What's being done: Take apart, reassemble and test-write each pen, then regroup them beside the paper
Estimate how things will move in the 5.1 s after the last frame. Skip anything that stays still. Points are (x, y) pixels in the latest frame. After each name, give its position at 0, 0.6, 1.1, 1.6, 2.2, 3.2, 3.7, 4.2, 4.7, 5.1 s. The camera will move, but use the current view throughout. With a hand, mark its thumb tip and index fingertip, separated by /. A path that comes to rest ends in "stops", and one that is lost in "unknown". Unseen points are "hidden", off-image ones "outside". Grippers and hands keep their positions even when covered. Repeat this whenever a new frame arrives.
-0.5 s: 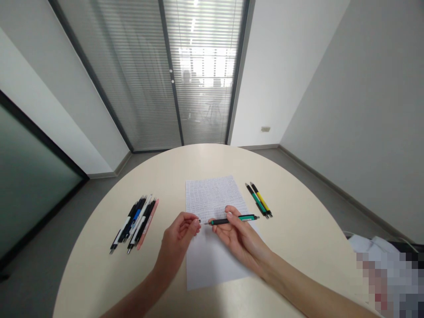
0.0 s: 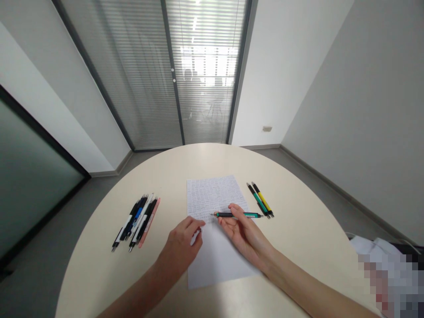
green pen with black grip: (237, 215) (234, 221) (237, 222) (249, 214) (248, 215) (238, 223) (237, 226) (248, 215) (254, 210) (253, 211)
small metal pen spring: (213, 215) (208, 228) (206, 231) (202, 226) (209, 232) stops
thin black ink refill: hidden hidden (211, 230) (224, 213) (222, 215) (212, 227) (204, 232) (183, 218) (212, 241) (214, 242)
left hand: (196, 233)/(206, 227) (204, 231)/(206, 231) (202, 232)/(204, 235) (196, 232)/(196, 241) (204, 238)/(205, 245) (205, 229)/(206, 231) (212, 233)/(213, 228) (189, 220)/(191, 224) (211, 242)/(211, 250) (212, 244)/(212, 250)
right hand: (229, 209)/(232, 207) (226, 215)/(222, 216) (229, 220)/(225, 213) (237, 211)/(238, 205) (236, 213)/(237, 207) (229, 221)/(228, 216) (228, 224)/(228, 215) (239, 211)/(237, 205) (246, 205)/(245, 199) (243, 206)/(242, 200)

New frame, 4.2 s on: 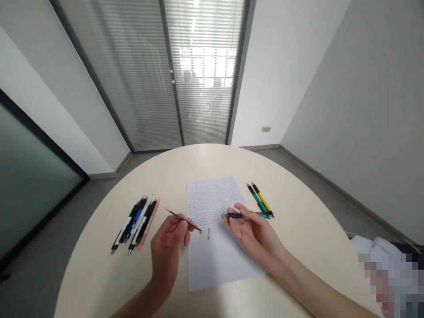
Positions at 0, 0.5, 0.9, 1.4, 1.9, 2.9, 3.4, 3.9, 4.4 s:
green pen with black grip: (248, 216) (255, 211) (254, 211) (249, 223) (229, 244) (230, 243) (230, 243) (231, 244) (234, 238)
thin black ink refill: (183, 220) (212, 242) stops
left hand: (189, 222)/(192, 226) (212, 244)/(211, 252) (213, 246)/(213, 252) (217, 255)/(217, 260) (217, 261)/(217, 268) outside outside outside (217, 259)/(211, 265)
right hand: (239, 213)/(237, 206) (246, 206)/(246, 200) (244, 207)/(243, 201) (235, 226)/(237, 221) (226, 246)/(222, 249) unknown

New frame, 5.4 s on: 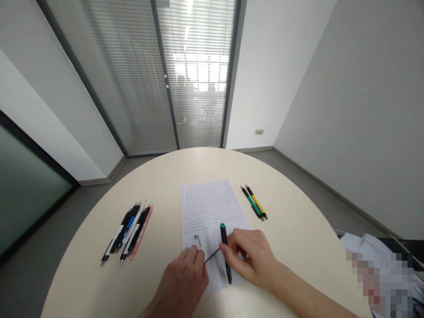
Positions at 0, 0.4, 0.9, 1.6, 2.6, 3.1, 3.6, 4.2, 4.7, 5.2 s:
green pen with black grip: (227, 253) (227, 255) (216, 273) (220, 263) (227, 254) (224, 262) (219, 274) (219, 273) (219, 273) (220, 263)
small metal pen spring: (199, 240) hidden hidden hidden (197, 241) (198, 240) (198, 239) (199, 239) (203, 247) (213, 241)
thin black ink refill: (209, 258) (212, 240) (184, 229) (213, 240) (224, 224) (215, 233) (203, 245) (203, 245) hidden hidden
left hand: (196, 262)/(203, 266) (202, 253)/(209, 248) (197, 239)/(196, 241) (202, 246)/(208, 237) (194, 249)/(199, 253) (199, 253)/(208, 250) (199, 236)/(198, 234) (199, 236)/(197, 235) (205, 247)/(204, 247) (199, 243)/(202, 235)
right hand: (224, 247)/(232, 256) (225, 248)/(234, 259) (213, 272)/(220, 278) (218, 262)/(224, 270) (226, 249)/(234, 261) (221, 259)/(229, 269) (215, 269)/(223, 276) (215, 270)/(223, 277) (215, 272)/(222, 277) (218, 261)/(224, 269)

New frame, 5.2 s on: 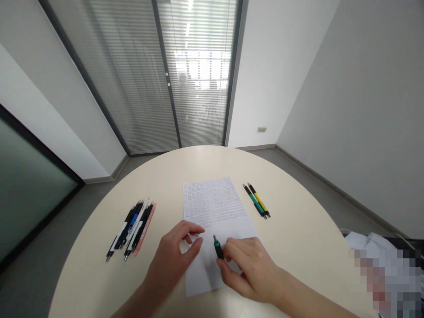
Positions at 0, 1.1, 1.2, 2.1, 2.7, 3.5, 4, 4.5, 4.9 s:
green pen with black grip: (223, 261) (223, 269) (223, 269) (223, 248) (221, 250) (221, 245) (220, 239) (220, 236) (218, 235)
small metal pen spring: (215, 239) (204, 241) hidden hidden hidden hidden hidden hidden hidden
left hand: (201, 241)/(205, 233) (200, 233)/(200, 228) (202, 235)/(201, 231) (204, 241)/(200, 236) (206, 239)/(206, 236) (203, 235)/(202, 231) (200, 233)/(199, 228) (198, 232)/(196, 226) (197, 231)/(195, 226)
right hand: (221, 259)/(227, 267) (217, 267)/(224, 272) (217, 267)/(224, 272) (217, 250)/(221, 253) (211, 255)/(218, 251) (214, 253)/(220, 248) (219, 238)/(223, 250) (224, 231)/(227, 247) (222, 234)/(225, 243)

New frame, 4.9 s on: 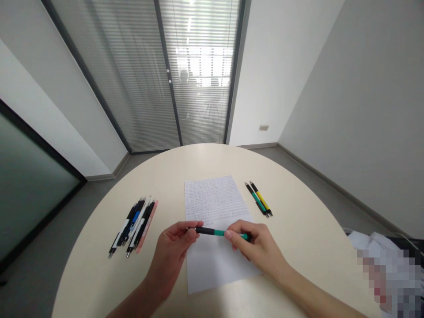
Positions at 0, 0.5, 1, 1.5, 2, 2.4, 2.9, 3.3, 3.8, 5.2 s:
green pen with black grip: (221, 233) (225, 230) (218, 221) (217, 220) (218, 219) (220, 220) (239, 208) (238, 220) (232, 214) (233, 231)
left hand: (199, 229)/(197, 224) (202, 232)/(200, 227) (194, 225)/(193, 221) (200, 227)/(198, 219) (202, 228)/(199, 221) (203, 230)/(200, 222) (213, 246)/(214, 237) (212, 258)/(219, 239) (212, 259)/(219, 241) (216, 244)/(210, 239)
right hand: (224, 232)/(227, 241) (231, 220)/(229, 230) (247, 208)/(224, 215) (242, 208)/(230, 215) (243, 208)/(229, 211) (249, 206)/(233, 213) (225, 204)/(218, 207) (215, 216)/(223, 221) (213, 213)/(221, 221) (209, 230)/(219, 238)

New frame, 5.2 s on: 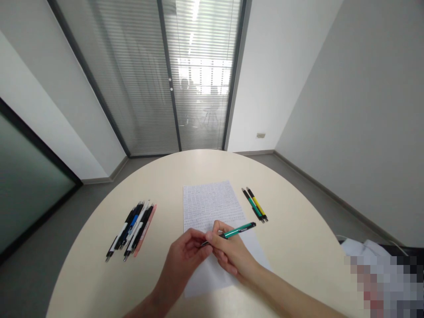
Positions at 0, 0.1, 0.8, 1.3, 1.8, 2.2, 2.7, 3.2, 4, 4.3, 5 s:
green pen with black grip: (229, 234) (226, 235) (213, 221) (219, 241) (270, 197) (262, 202) stops
pink pen: (146, 230) (146, 230) (146, 230) (146, 230) (146, 230) (146, 230) (146, 230) (146, 230) (152, 216) (164, 222) (207, 232)
left hand: (213, 247)/(207, 243) (209, 242)/(202, 241) (197, 228)/(192, 225) (197, 227)/(195, 225) (204, 235)/(201, 228) (208, 239)/(203, 236) (209, 241)/(203, 238) (200, 232)/(198, 232) (154, 215)/(149, 223) (167, 217)/(163, 222) (198, 240)/(208, 233)
right hand: (207, 233)/(215, 241) (212, 228)/(215, 234) (235, 209)/(222, 213) (221, 233)/(214, 235) (267, 197)/(268, 200) (262, 201)/(262, 204) (261, 201)/(261, 204) (233, 216)/(238, 228) (225, 224)/(231, 237) (223, 223)/(228, 236) (211, 232)/(210, 230)

